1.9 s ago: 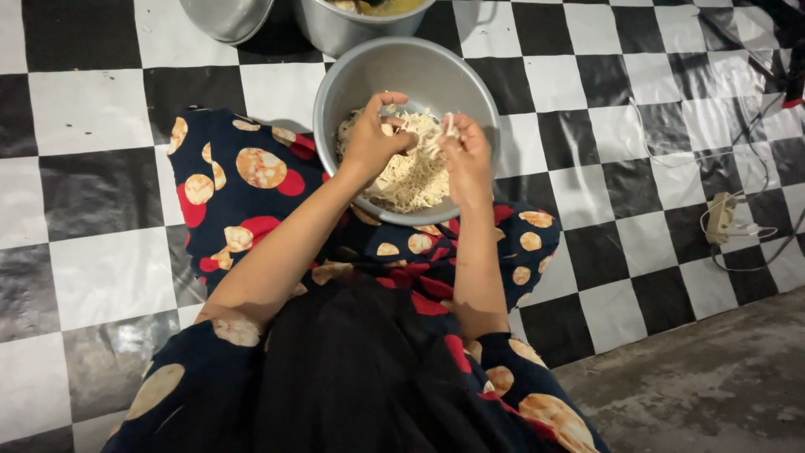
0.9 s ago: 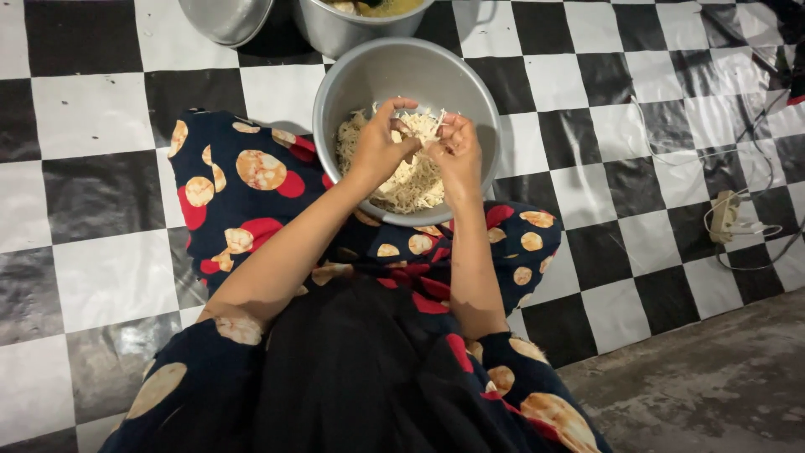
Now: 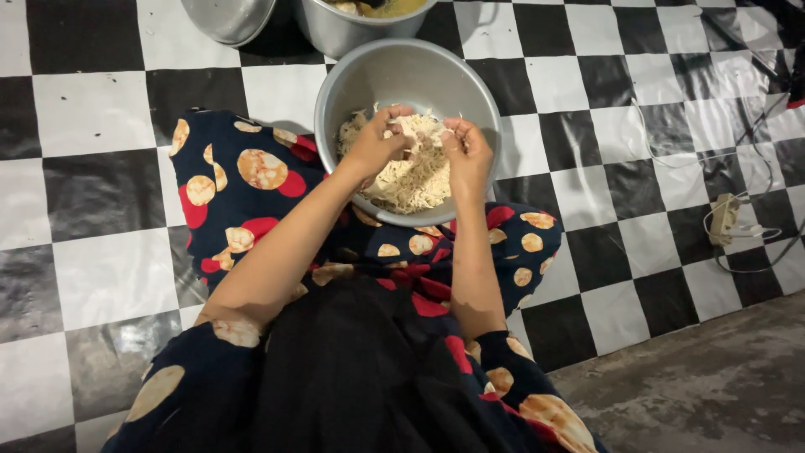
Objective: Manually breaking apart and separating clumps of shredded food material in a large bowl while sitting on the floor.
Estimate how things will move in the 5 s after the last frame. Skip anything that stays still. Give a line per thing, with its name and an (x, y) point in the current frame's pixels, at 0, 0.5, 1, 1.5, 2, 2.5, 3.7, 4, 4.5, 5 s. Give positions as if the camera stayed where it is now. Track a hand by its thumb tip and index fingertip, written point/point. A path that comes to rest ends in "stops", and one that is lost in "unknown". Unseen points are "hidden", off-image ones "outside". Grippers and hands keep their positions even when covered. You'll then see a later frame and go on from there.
clump of pale shredded chicken: (418, 128) (407, 134) (407, 136) (408, 133) (412, 133) (406, 134) (411, 136) (406, 138) (405, 136) (401, 129)
left hand: (410, 134)/(409, 111) (413, 145)/(408, 99) (412, 145)/(408, 98) (414, 140)/(406, 94) stops
right hand: (442, 134)/(446, 124) (423, 147)/(431, 127) (424, 149)/(426, 140) (422, 145)/(431, 136) (424, 143)/(433, 138) (427, 147)/(428, 139) (421, 147)/(431, 138) (448, 147)/(441, 142) (453, 145)/(446, 139) (448, 138)/(447, 132)

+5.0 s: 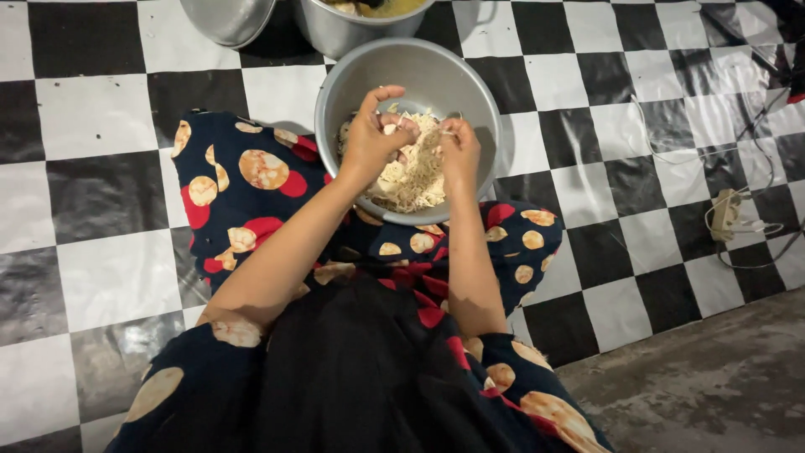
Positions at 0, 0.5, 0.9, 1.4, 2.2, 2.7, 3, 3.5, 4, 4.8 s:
clump of pale shredded chicken: (398, 127) (393, 125) (416, 127) (406, 133) (415, 127) (410, 129) (397, 125) (399, 127) (401, 131) (406, 132)
left hand: (413, 132)/(399, 91) (388, 134)/(390, 92) (415, 137)/(408, 119) (398, 134)/(404, 135) (414, 144)/(402, 117) (413, 138)/(401, 108) (409, 133)/(394, 100) (406, 135)/(390, 95) (408, 141)/(394, 94) (407, 140)/(400, 89)
right hand: (445, 136)/(443, 129) (438, 147)/(441, 139) (421, 142)/(431, 123) (454, 135)/(454, 121) (427, 142)/(436, 120) (427, 141)/(433, 128) (430, 136)/(430, 131) (424, 141)/(425, 135) (441, 139)/(436, 135) (418, 142)/(426, 132)

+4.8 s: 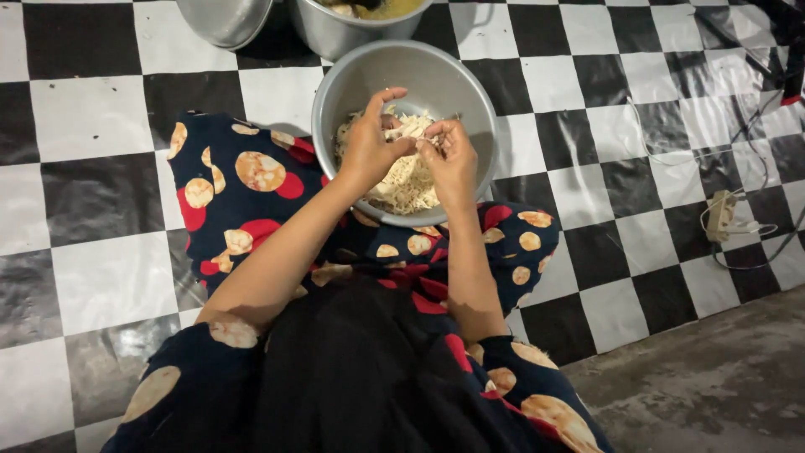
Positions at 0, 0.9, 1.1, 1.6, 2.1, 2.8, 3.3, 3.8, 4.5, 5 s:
right hand: (419, 144)/(428, 134) (435, 144)/(439, 127) (434, 148)/(433, 129) (445, 143)/(437, 137) (442, 142)/(436, 134) (425, 147)/(425, 141) (424, 148)/(427, 141) (420, 147)/(425, 139) (434, 140)/(432, 138) (446, 144)/(441, 140)

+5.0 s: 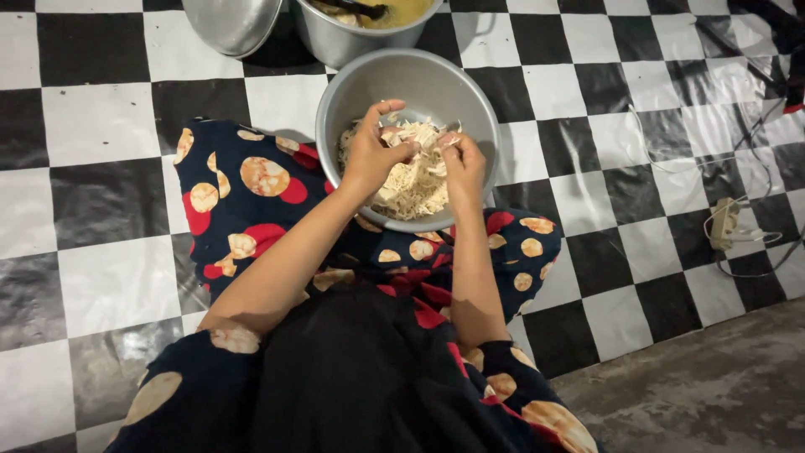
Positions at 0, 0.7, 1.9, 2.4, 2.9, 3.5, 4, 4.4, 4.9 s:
left hand: (414, 145)/(401, 105) (414, 148)/(400, 103) (414, 144)/(400, 104) (418, 146)/(404, 103) (418, 146)/(403, 100) (416, 144)/(400, 106) (407, 143)/(399, 105) (394, 144)/(391, 102) (401, 146)/(384, 101)
right hand: (446, 149)/(441, 145) (426, 150)/(431, 143) (432, 150)/(434, 139) (440, 150)/(438, 135) (443, 150)/(441, 146) (424, 147)/(433, 134) (445, 150)/(439, 135) (463, 136)/(462, 127) (411, 151)/(420, 141)

